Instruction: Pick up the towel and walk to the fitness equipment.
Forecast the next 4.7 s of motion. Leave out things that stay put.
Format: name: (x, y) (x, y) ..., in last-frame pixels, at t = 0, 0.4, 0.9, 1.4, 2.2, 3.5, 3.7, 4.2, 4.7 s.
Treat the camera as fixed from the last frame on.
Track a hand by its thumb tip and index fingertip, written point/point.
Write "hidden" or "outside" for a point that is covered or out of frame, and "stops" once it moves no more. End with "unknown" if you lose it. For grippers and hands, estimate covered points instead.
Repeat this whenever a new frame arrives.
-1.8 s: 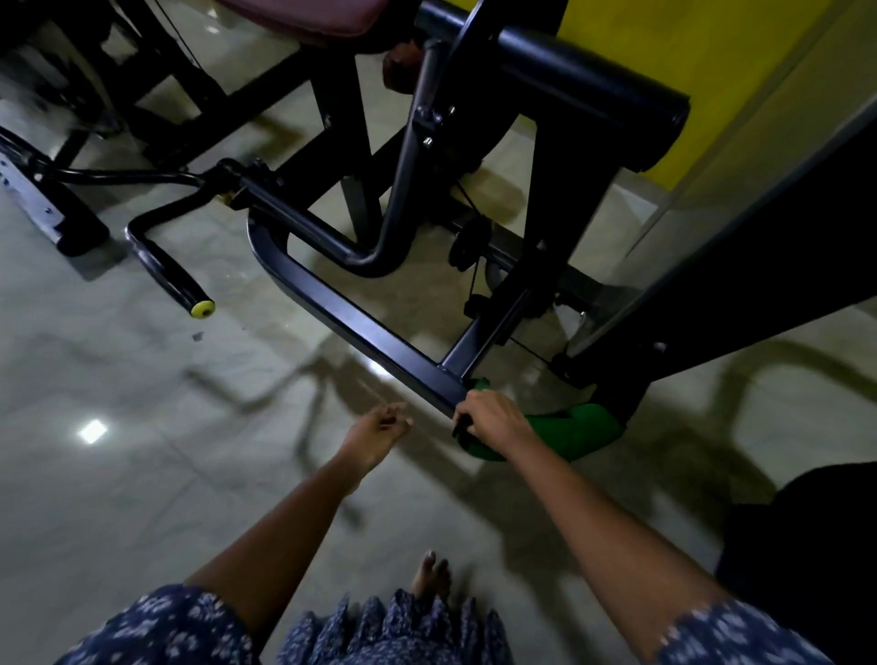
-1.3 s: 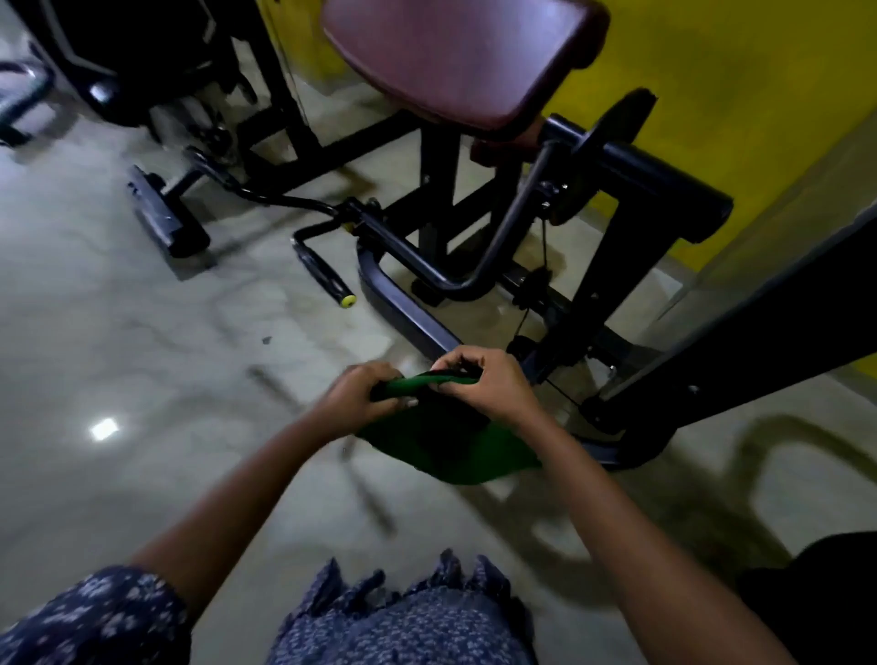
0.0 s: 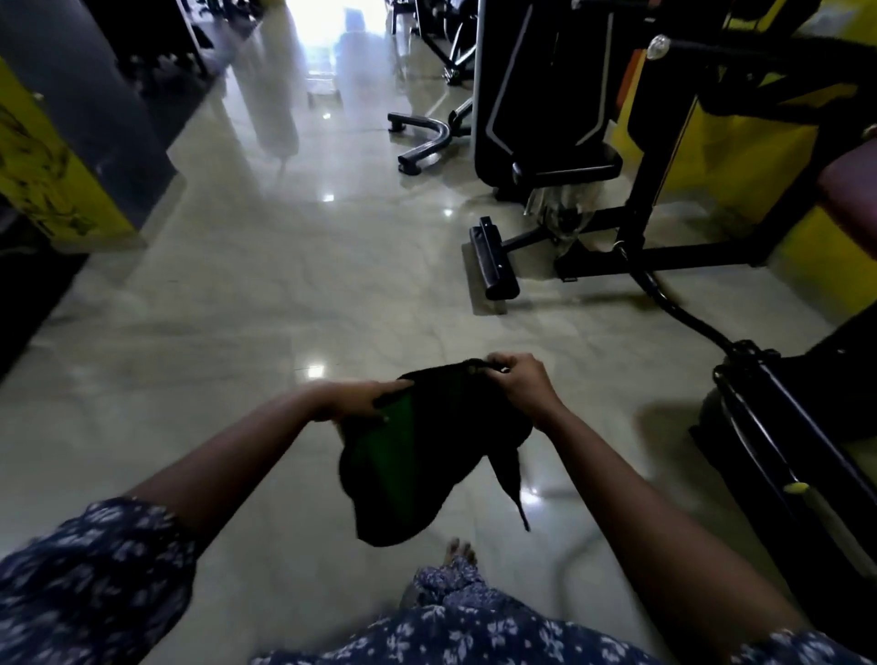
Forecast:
dark navy and green towel: (425, 441) (448, 302) (471, 237) (491, 205) (510, 215) (619, 186) (667, 174) (771, 181) (802, 190)
left hand: (393, 405)/(413, 368) (434, 312)/(402, 281) (468, 234)/(462, 211) (475, 204)/(489, 192) (503, 183)/(508, 189) (646, 158)/(657, 167) (689, 150)/(697, 162) (782, 160)/(781, 164) (836, 151)/(862, 154)
right hand: (470, 365)/(476, 372) (450, 297)/(450, 287) (507, 228)/(504, 214) (510, 181)/(512, 185) (554, 204)/(545, 213) (658, 170)/(677, 165) (699, 168)/(705, 157) (831, 131)/(837, 142) (862, 131)/outside

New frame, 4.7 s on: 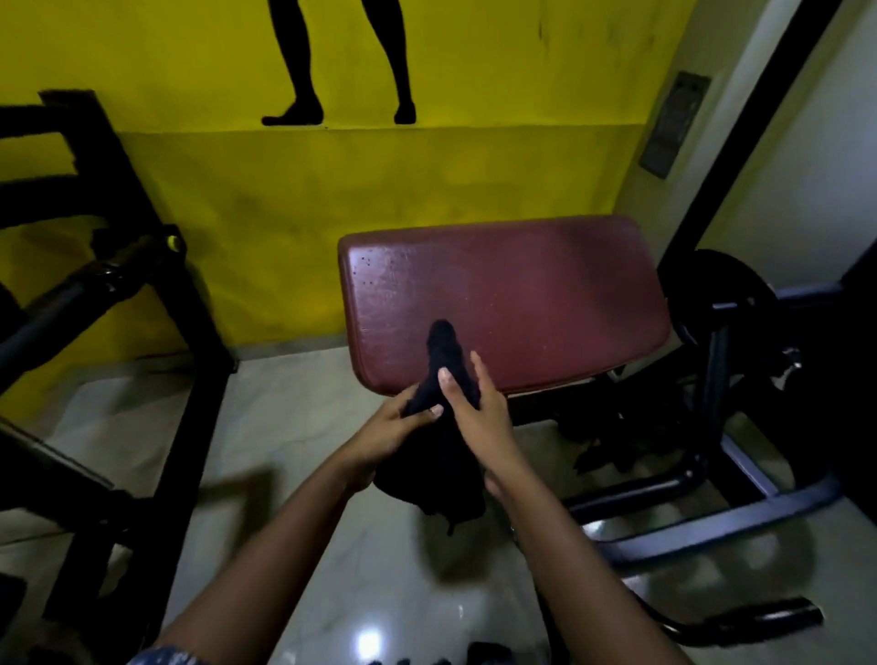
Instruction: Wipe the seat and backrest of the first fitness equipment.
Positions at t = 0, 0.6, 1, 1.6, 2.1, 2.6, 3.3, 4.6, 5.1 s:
dark navy and green towel: (436, 439) (410, 301) (408, 284) (449, 253) (436, 338) (501, 297) (515, 302) (624, 267) (645, 276)
left hand: (446, 406)/(454, 381) (334, 293)/(330, 293) (342, 285)/(345, 292) (349, 290)/(340, 289) (383, 312)/(351, 301) (435, 332)/(416, 297) (435, 324)/(413, 296) (510, 318)/(489, 287) (564, 296)/(547, 265)
right hand: (437, 372)/(460, 353) (383, 272)/(409, 233) (365, 290)/(366, 251) (404, 234)/(416, 218) (409, 331)/(424, 297) (457, 285)/(466, 257) (465, 287)/(485, 260) (589, 246)/(605, 224) (614, 262)/(626, 237)

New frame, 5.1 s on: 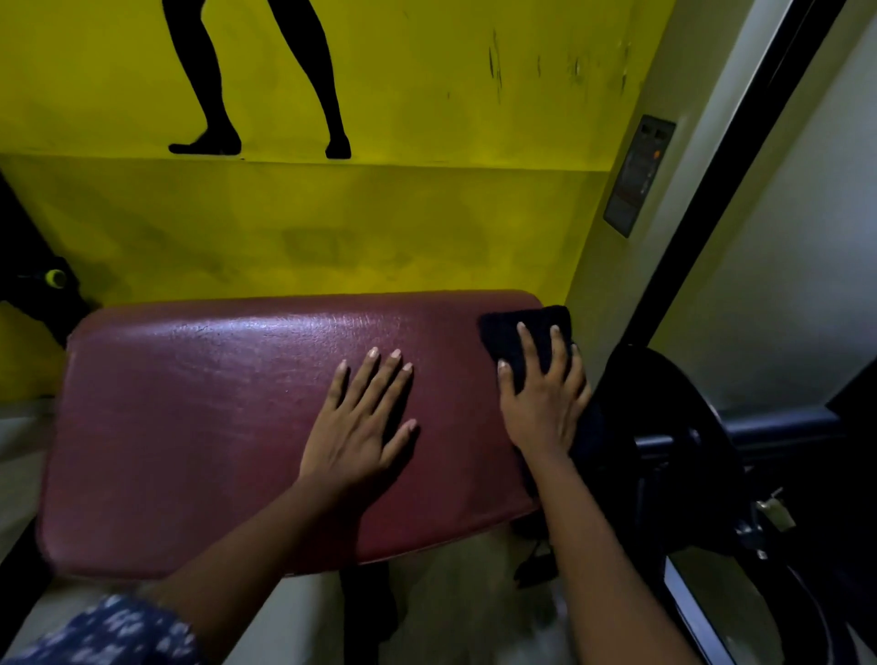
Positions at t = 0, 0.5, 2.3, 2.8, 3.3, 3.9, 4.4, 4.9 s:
dark navy and green towel: (541, 387) (540, 331) hidden hidden (162, 642) outside (273, 589) (95, 587)
right hand: (499, 364)/(521, 328) (505, 296)/(521, 277) unknown

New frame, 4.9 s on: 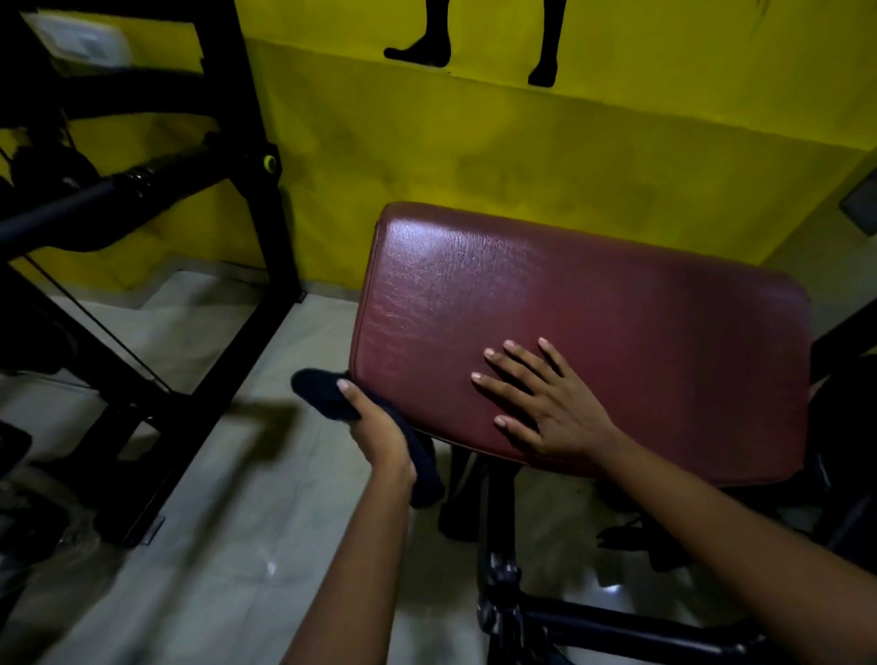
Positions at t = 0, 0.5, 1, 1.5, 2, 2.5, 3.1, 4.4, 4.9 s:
dark navy and green towel: (373, 425) (346, 333) (353, 308) (297, 361) (434, 287) (503, 266) (522, 352) (705, 402) (643, 329)
left hand: (344, 381)/(373, 396) (353, 264)/(358, 301) (363, 256)/(368, 288) (285, 284)/(324, 320) (345, 257)/(365, 268) (372, 275)/(364, 271) (420, 319)/(392, 286) (581, 372)/(559, 328) (593, 375)/(568, 329)
right hand: (496, 409)/(478, 365) (407, 300)/(436, 262) (408, 304)/(437, 263) (315, 324)/(343, 285) (416, 251)/(452, 208) (469, 244)/(490, 215) (494, 334)/(509, 290) (673, 379)/(686, 339) (600, 319)/(603, 276)

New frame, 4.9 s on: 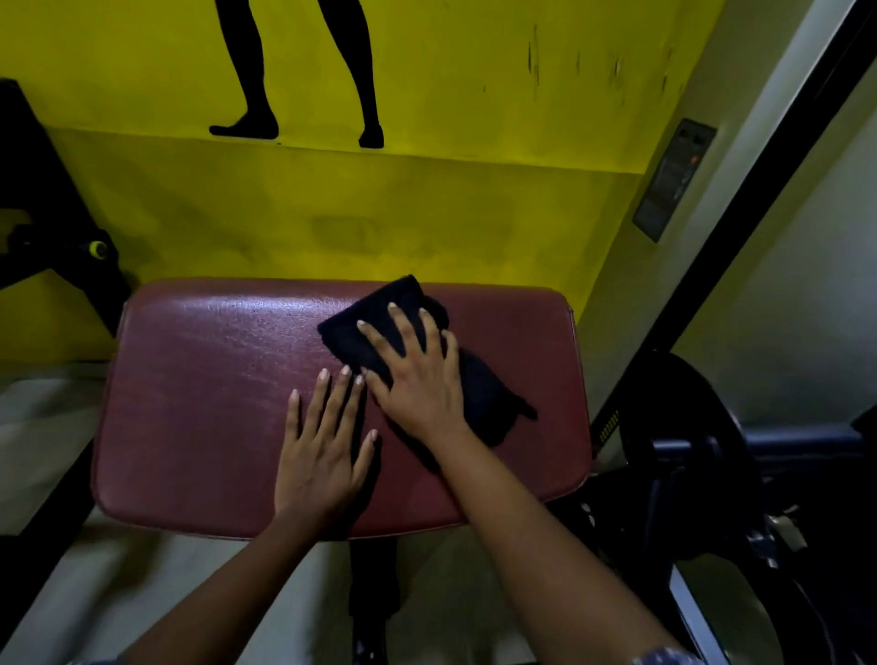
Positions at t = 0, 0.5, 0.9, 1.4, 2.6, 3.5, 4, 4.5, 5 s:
dark navy and green towel: (422, 366) (569, 377) (575, 481) (391, 589) (65, 334) (309, 215) (406, 225) (480, 250) (484, 258)
left hand: (371, 425)/(351, 380) (373, 430)/(354, 379) (371, 432)/(354, 379) (243, 502)/(245, 444) outside/(2, 274) (299, 184)/(311, 191) (412, 195)/(425, 202) (528, 239)/(543, 252) (550, 275)/(562, 304)
right hand: (374, 364)/(375, 321) (532, 351)/(559, 316) (556, 464)/(574, 419) (367, 555)/(380, 493) (73, 267)/(95, 267) (325, 190)/(336, 192) (429, 208)/(439, 211) (496, 246)/(503, 243) (485, 250)/(487, 250)

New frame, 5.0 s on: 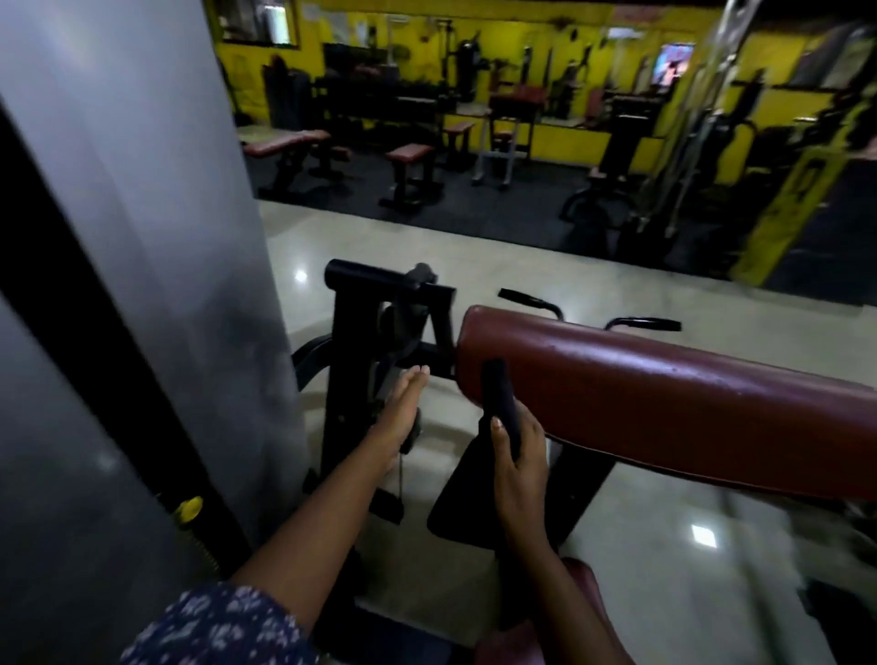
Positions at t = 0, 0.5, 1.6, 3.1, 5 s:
dark navy and green towel: (477, 463) (501, 348) (664, 394) (705, 398) hidden
left hand: (426, 368)/(423, 363) (460, 326)/(485, 334) (550, 369)/(557, 331) (669, 383)/(660, 345) (570, 370)/(590, 327)
right hand: (498, 420)/(509, 392) (474, 343)/(500, 306) (640, 365)/(674, 350) (669, 379)/(689, 350) unknown

